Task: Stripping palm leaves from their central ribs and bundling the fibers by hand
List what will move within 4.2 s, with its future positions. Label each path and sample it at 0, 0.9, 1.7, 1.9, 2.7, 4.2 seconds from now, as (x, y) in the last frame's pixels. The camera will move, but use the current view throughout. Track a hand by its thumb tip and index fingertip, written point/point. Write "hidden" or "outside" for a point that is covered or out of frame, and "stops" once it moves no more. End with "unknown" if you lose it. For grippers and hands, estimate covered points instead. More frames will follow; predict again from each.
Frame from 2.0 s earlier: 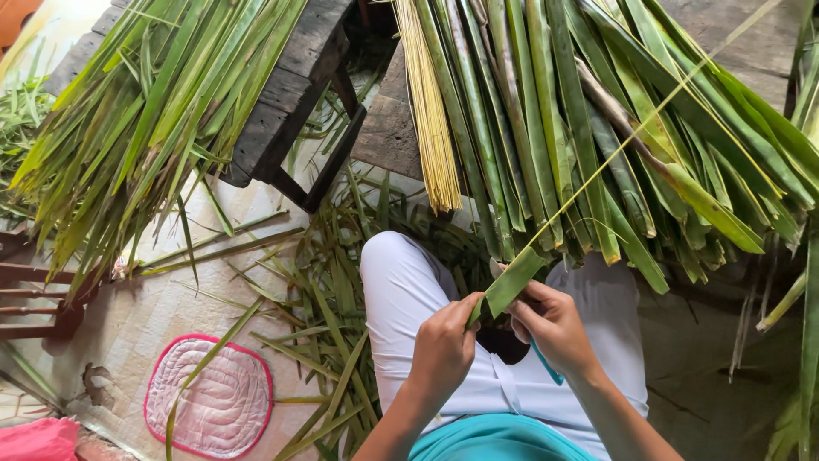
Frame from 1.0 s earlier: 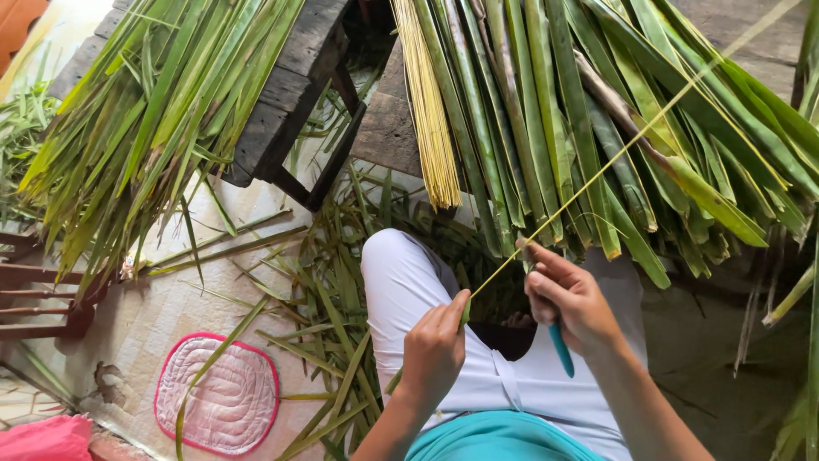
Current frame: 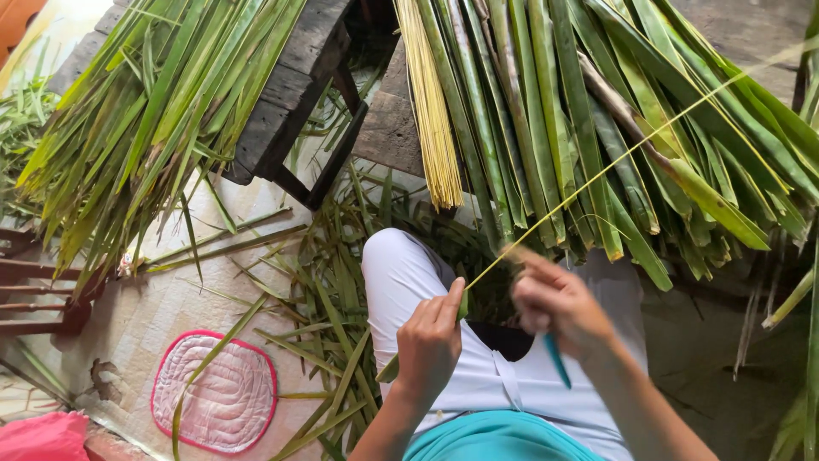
small knife with teal handle: (545, 328) (517, 357) (554, 320) (512, 355) (551, 327) (564, 313)
long thin palm leaf rib: (614, 163) (577, 169) (583, 191) (611, 164) (606, 165) (574, 189)
left hand: (442, 316)/(458, 279) (467, 312)/(474, 325) (456, 326)/(464, 290) (465, 315)/(467, 290) (462, 324)/(472, 297) (473, 331)/(486, 318)
right hand: (520, 289)/(505, 248) (491, 329)/(476, 292) (537, 281)/(527, 237) (487, 329)/(474, 291) (529, 287)/(516, 246) (549, 271)/(538, 226)

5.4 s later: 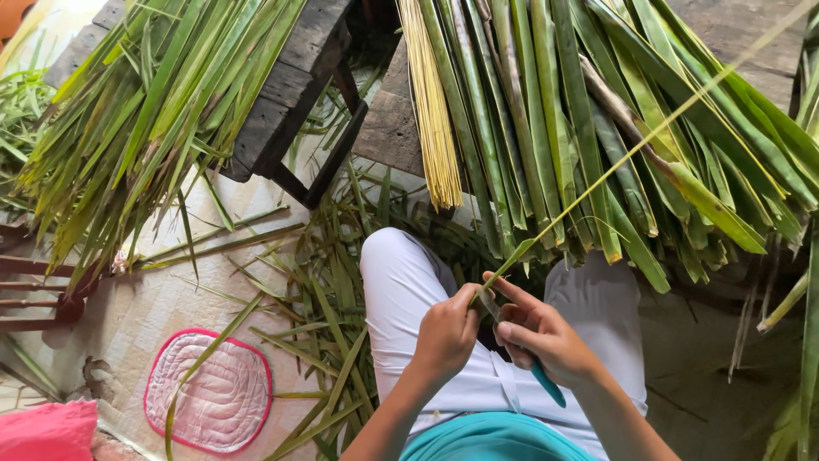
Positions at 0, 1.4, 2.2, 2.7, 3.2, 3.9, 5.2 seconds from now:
small knife with teal handle: (523, 350) (526, 352) (523, 338) (544, 338) (548, 337) (542, 344) (530, 353)
long thin palm leaf rib: (621, 163) (655, 214) (626, 164) (632, 171) (629, 161) (616, 162) (620, 160)
left hand: (475, 307)/(482, 306) (492, 307)/(494, 291) (467, 316)/(475, 282) (456, 315)/(470, 284) (452, 324)/(465, 288) (445, 315)/(462, 284) (465, 321)/(477, 293)
right hand: (499, 327)/(486, 275) (507, 320)/(500, 324) (496, 314)/(489, 271) (517, 303)/(505, 262) (521, 303)/(508, 262) (517, 302)/(496, 264) (504, 325)/(483, 286)

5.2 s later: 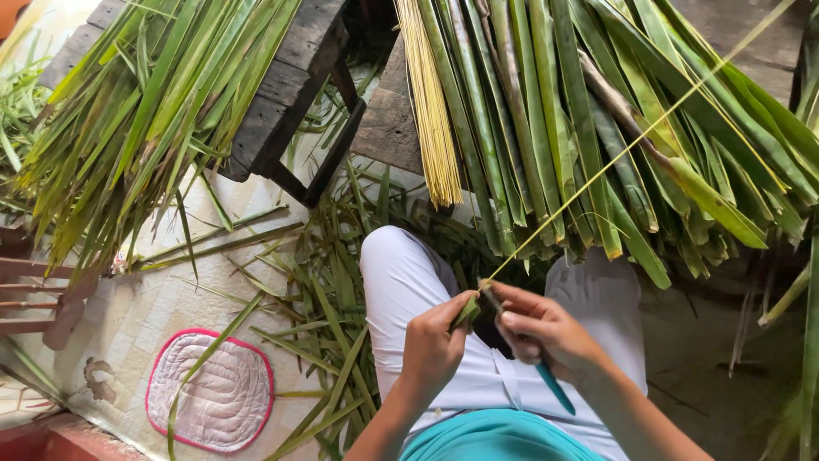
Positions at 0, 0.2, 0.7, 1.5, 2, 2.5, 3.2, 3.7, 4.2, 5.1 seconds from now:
small knife with teal handle: (530, 351) (560, 327) (547, 343) (557, 326) (549, 339) (528, 364) (543, 343) (526, 345) (532, 345) (558, 329)
long thin palm leaf rib: (618, 156) (590, 162) (587, 161) (578, 170) (608, 164) (596, 156) (606, 170) (584, 176) (594, 175) (601, 163)
left hand: (464, 319)/(476, 291) (463, 325)/(472, 293) (471, 313)/(482, 305) (462, 320)/(474, 305) (451, 321)/(462, 288) (468, 310)/(475, 324) (487, 336)/(482, 290) unknown
right hand: (504, 323)/(482, 285) (541, 282)/(527, 240) (520, 304)/(503, 261) (531, 289)/(513, 246) (520, 298)/(501, 258) (503, 324)/(481, 287) (525, 301)/(509, 263) (509, 307)/(493, 270) (515, 307)/(498, 268) (537, 290)/(520, 247)

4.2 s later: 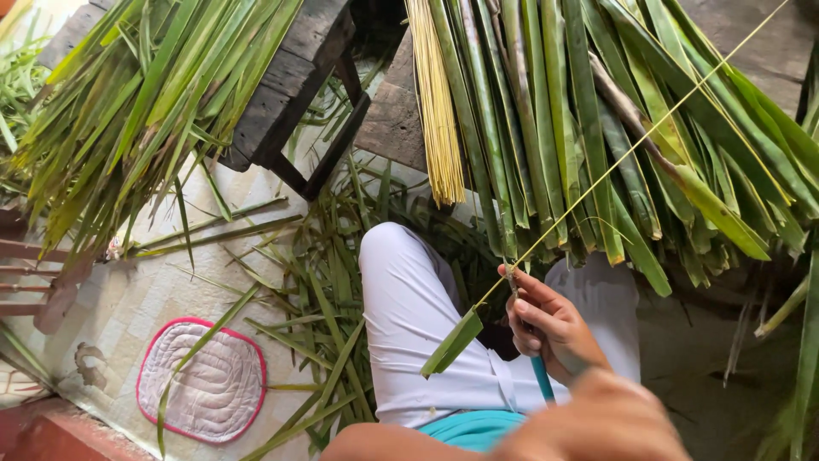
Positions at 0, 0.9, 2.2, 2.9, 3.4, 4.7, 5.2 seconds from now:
small knife with teal handle: (532, 346) (560, 331) (564, 280) (530, 353) (523, 336) (534, 324) (531, 327)
long thin palm leaf rib: (603, 178) (610, 167) (395, 333) (474, 329) (461, 340) (458, 336) (448, 312)
left hand: outside (474, 321)/(484, 322) (501, 338)/(510, 320) (496, 311)/(505, 322) (476, 318)/(487, 330) (461, 339)/(471, 331) (448, 321)/(455, 316)
right hand: (517, 307)/(501, 268) (540, 292)/(524, 248) (539, 286)/(549, 263) (508, 329)/(500, 285) (494, 316)/(488, 283) (511, 286)/(507, 253) (510, 294)/(508, 254)

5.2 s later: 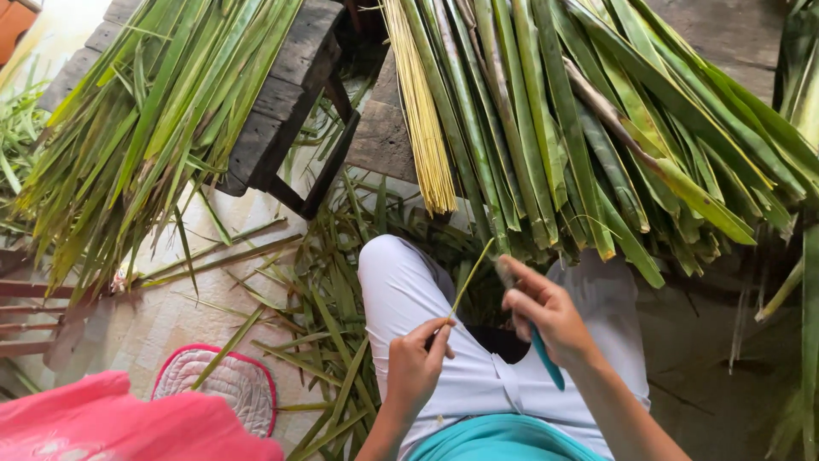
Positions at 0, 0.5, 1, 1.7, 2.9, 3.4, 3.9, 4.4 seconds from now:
small knife with teal handle: (531, 329) (537, 332) (515, 368) (536, 341) (557, 329) (552, 335) (549, 346) (529, 367)
long thin palm leaf rib: (448, 320) (467, 323) (470, 321) (461, 324) (472, 325) (476, 318) (478, 319) (473, 313)
left hand: (448, 329)/(455, 323) (466, 332)/(479, 337) (469, 327)/(480, 336) (458, 334)/(470, 345) (468, 336)/(482, 340) (469, 331)/(482, 332) (475, 330)/(487, 336) (469, 325)/(480, 323)
right hand: (507, 298)/(503, 258) (511, 299)/(499, 262) (487, 344)/(468, 309) (507, 315)/(493, 272) (531, 292)/(514, 251) (525, 301)/(507, 260) (522, 311)/(501, 273) (498, 337)/(477, 300)

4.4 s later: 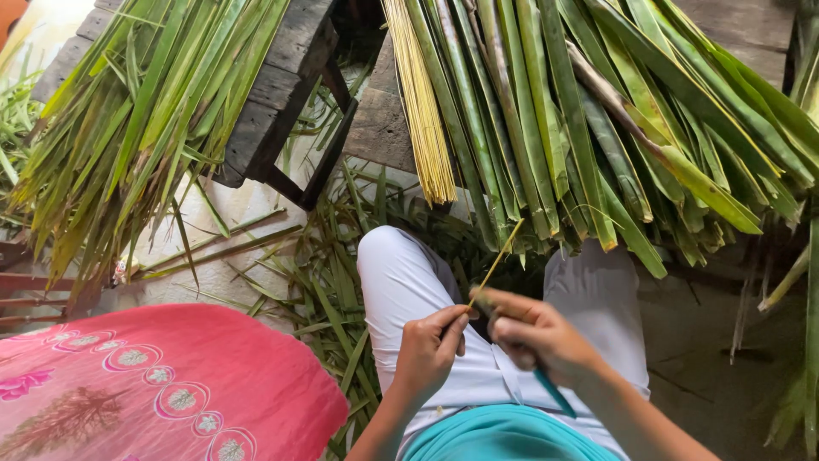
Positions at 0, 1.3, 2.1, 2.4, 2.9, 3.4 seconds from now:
small knife with teal handle: (527, 360) (551, 327) (559, 319) (570, 314) (578, 312) (549, 336)
left hand: (466, 318)/(478, 316) (467, 327)/(480, 336) (459, 329)/(473, 333) (456, 330)/(471, 339) (467, 322)/(481, 336) (471, 317)/(480, 320)
right hand: (496, 330)/(475, 293) (526, 289)/(507, 249) (534, 278)/(517, 242) (551, 270)/(538, 230) (560, 264)/(544, 229) (524, 300)/(506, 263)

